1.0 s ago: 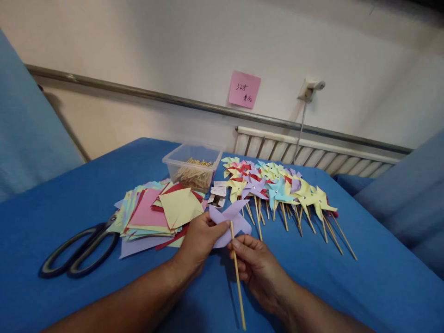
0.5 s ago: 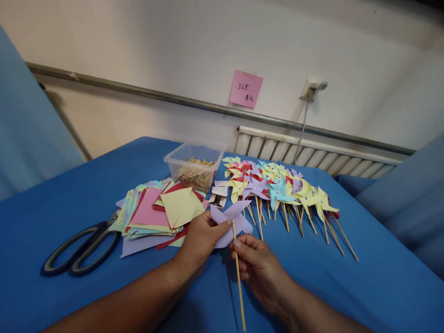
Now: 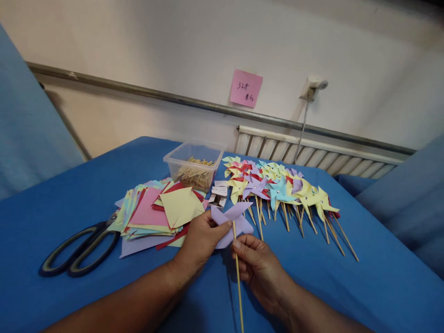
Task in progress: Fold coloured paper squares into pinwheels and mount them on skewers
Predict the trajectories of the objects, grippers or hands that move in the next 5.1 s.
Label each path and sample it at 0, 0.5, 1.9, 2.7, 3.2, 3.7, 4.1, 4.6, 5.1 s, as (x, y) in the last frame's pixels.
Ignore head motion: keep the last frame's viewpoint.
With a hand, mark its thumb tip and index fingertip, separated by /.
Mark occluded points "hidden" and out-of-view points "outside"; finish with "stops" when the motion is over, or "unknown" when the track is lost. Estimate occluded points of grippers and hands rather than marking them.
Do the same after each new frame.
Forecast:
wooden skewer: (238, 277) (238, 277) (240, 276) (238, 276) (238, 272) (230, 277) (251, 262) stops
right hand: (233, 243)/(237, 254) (233, 244)/(238, 253) (234, 242)/(240, 254) (233, 244)/(237, 256) (236, 237)/(237, 253) (227, 252)/(229, 266) (241, 241)/(236, 234) (239, 236)/(233, 228) (239, 236)/(231, 231)

